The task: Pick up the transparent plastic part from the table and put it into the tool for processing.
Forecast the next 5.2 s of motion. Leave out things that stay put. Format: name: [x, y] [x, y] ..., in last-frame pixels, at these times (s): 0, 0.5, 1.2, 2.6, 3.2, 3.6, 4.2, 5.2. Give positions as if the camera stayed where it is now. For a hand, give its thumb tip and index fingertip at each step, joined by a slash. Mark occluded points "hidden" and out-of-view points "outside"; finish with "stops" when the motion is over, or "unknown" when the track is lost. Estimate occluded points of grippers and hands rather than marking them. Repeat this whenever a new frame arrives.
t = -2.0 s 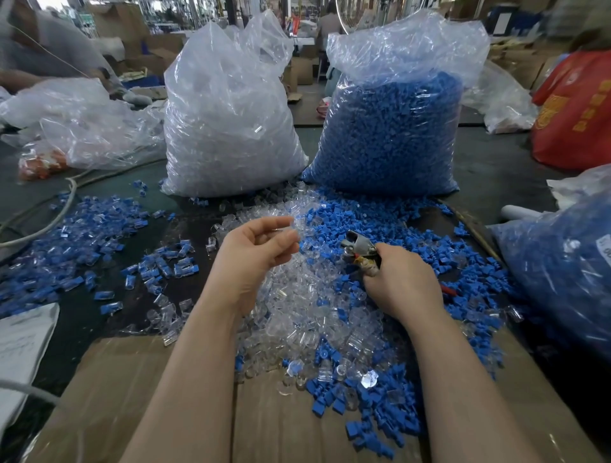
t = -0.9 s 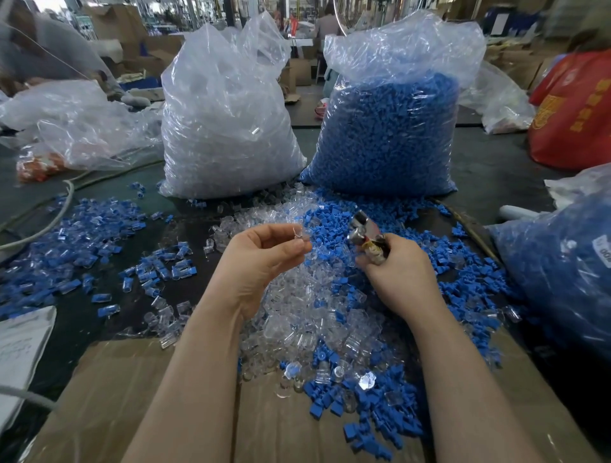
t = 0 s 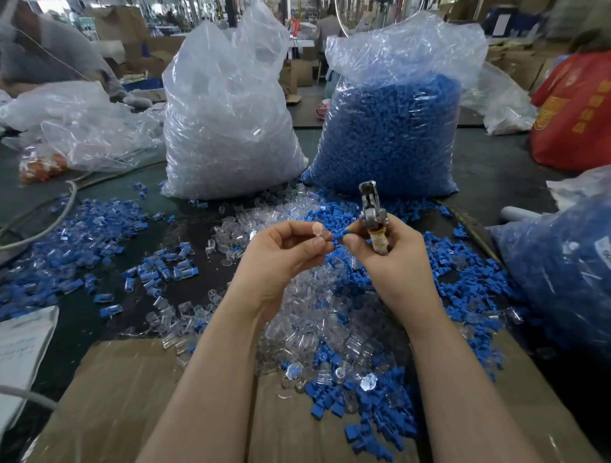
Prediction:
metal pliers with taped yellow handle: [374, 219] [363, 220] [359, 222] [346, 244] [351, 239] [386, 235] [376, 254] [372, 255]
small transparent plastic part: [323, 233] [326, 232] [329, 231] [324, 228] [305, 217] [177, 245] hidden hidden
small blue plastic part: [344, 234] [333, 233] [333, 232] [327, 230] [303, 220] [175, 246] hidden hidden
left hand: [325, 244]/[322, 229] [328, 242]/[328, 227] [333, 241]/[330, 227] [325, 239]/[316, 213] [301, 232]/[303, 212] [172, 243]/[181, 237] [229, 242]/[235, 237] [269, 247]/[270, 246]
right hand: [343, 237]/[349, 235] [332, 233]/[340, 230] [334, 234]/[338, 229] [342, 261]/[338, 256] [349, 254]/[350, 253] [385, 247]/[394, 259] [381, 270]/[390, 265] [376, 276]/[388, 268]

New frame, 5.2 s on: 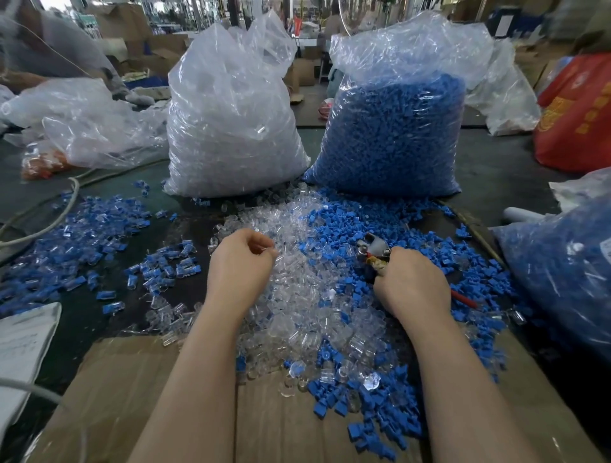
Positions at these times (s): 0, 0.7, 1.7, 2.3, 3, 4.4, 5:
metal pliers with taped yellow handle: [376, 255] [381, 235] [375, 220] [366, 222] [361, 225] [362, 227] [360, 235]
small transparent plastic part: [272, 250] [308, 236] [325, 231] [334, 230] [333, 232] [335, 233] [321, 223]
small blue plastic part: hidden hidden [345, 233] [340, 234] [338, 233] [338, 234] [324, 225]
left hand: [273, 245]/[274, 245] [316, 242]/[309, 229] [328, 240]/[327, 230] [334, 238]/[336, 224] [335, 241]/[337, 223] [337, 242]/[337, 228] [326, 234]/[320, 213]
right hand: [380, 276]/[392, 268] [376, 245]/[386, 250] [344, 234]/[351, 235] [340, 234]/[348, 233] [338, 238]/[342, 233] [338, 241]/[347, 239] [342, 244]/[351, 247]

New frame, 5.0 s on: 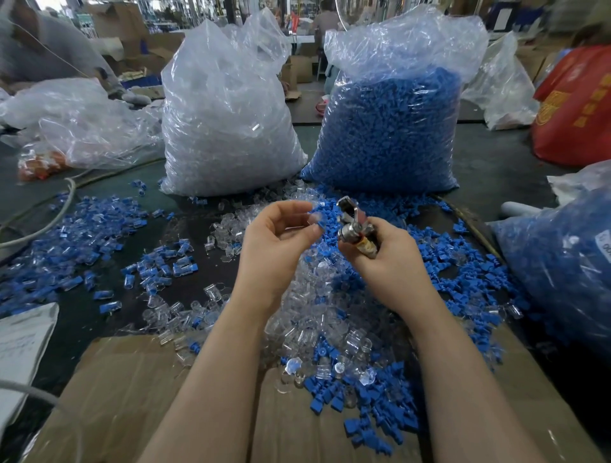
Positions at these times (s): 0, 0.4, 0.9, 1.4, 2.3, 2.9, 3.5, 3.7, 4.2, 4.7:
metal pliers with taped yellow handle: [355, 231] [349, 239] [348, 240] [346, 243] [352, 240] [335, 239] [399, 233] [390, 245] [354, 232] [361, 217]
left hand: [321, 231]/[314, 210] [323, 235]/[314, 210] [325, 236]/[317, 209] [323, 237]/[319, 210] [227, 207]/[240, 216] [335, 249]/[325, 244] [257, 247]/[231, 244] [263, 254]/[236, 265] [285, 259]/[278, 250] [276, 259]/[277, 253]
right hand: [338, 241]/[346, 243] [332, 249]/[338, 245] [335, 248]/[343, 251] [336, 250]/[347, 252] [347, 256]/[355, 254] [345, 265]/[346, 238] [409, 266]/[434, 259] [403, 272]/[414, 271] [359, 260]/[369, 264] [361, 252]/[361, 249]

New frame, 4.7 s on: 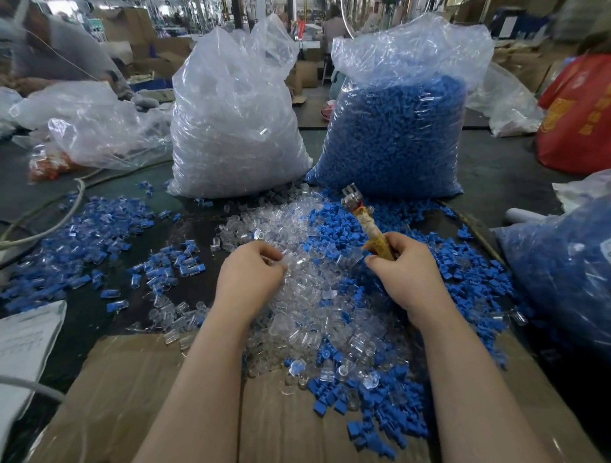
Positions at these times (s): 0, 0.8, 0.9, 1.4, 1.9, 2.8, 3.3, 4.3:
metal pliers with taped yellow handle: [366, 221] [372, 200] [373, 197] [371, 195] [354, 201] [349, 203] [351, 203] [339, 232]
small transparent plastic part: [283, 262] [301, 232] [311, 233] [331, 232] [331, 227] [327, 228] [328, 228] [303, 210]
small blue plastic part: hidden [349, 244] [345, 238] [343, 236] [337, 229] [332, 230] [333, 230] [306, 213]
left hand: [280, 261]/[281, 255] [301, 243]/[298, 229] [309, 241]/[306, 228] [333, 242]/[329, 227] [336, 241]/[334, 226] [333, 237]/[330, 222] [334, 240]/[331, 222] [306, 218]/[299, 204]
right hand: [365, 255]/[364, 252] [355, 235]/[356, 237] [351, 233]/[352, 235] [346, 230]/[352, 237] [341, 233]/[345, 237] [335, 236]/[339, 241] [337, 234]/[341, 246] [339, 272]/[344, 260]

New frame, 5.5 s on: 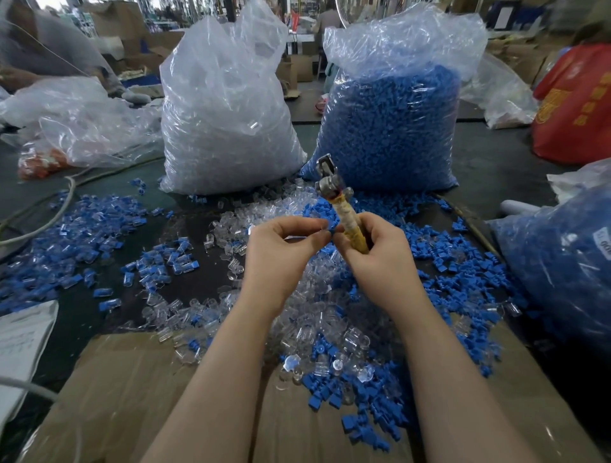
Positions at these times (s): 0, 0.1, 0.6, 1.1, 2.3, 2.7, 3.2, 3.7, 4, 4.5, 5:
metal pliers with taped yellow handle: [340, 202] [339, 202] [337, 204] [330, 229] [337, 227] [379, 215] [372, 243] [366, 246] [369, 241] [372, 209] [371, 199]
small transparent plastic part: [327, 228] [328, 228] [325, 227] [296, 207] [282, 206] [180, 238] hidden hidden hidden hidden hidden
small blue plastic part: [331, 229] [331, 229] [328, 229] [300, 209] [279, 206] [180, 238] hidden hidden hidden hidden hidden
left hand: [328, 235]/[328, 223] [327, 236]/[328, 223] [324, 234]/[324, 223] [296, 212]/[287, 202] [278, 213]/[278, 200] [178, 234]/[183, 230] [219, 225]/[222, 223] [247, 260]/[248, 251] [244, 260]/[249, 251] [243, 255]/[256, 251] [303, 237]/[300, 228]
right hand: [332, 236]/[335, 239] [331, 237]/[334, 239] [329, 238]/[334, 240] [331, 270]/[334, 255] [346, 262]/[346, 251] [392, 243]/[395, 240] [391, 266]/[397, 265] [384, 271]/[391, 268] [384, 262]/[393, 258] [367, 236]/[370, 237] [356, 229]/[357, 234]

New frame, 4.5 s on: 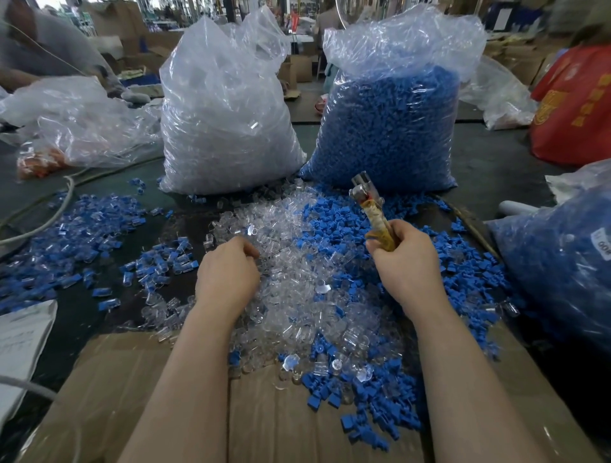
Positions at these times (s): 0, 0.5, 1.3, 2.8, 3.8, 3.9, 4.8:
metal pliers with taped yellow handle: [372, 209] [371, 199] [367, 195] [349, 199] [353, 209] [350, 216] [339, 235]
small transparent plastic part: hidden [301, 231] [322, 234] [324, 227] [312, 216] stops
small blue plastic part: hidden hidden [339, 234] [329, 227] [314, 217] stops
left hand: [243, 254]/[256, 251] [304, 237]/[301, 228] [329, 244]/[316, 219] [330, 238]/[327, 221] [314, 226]/[306, 215] stops
right hand: [367, 236]/[370, 237] [356, 229]/[357, 234] [338, 226]/[347, 230] [332, 230]/[336, 232] [341, 243]/[343, 238] [343, 251]/[344, 244] [353, 270]/[345, 264]

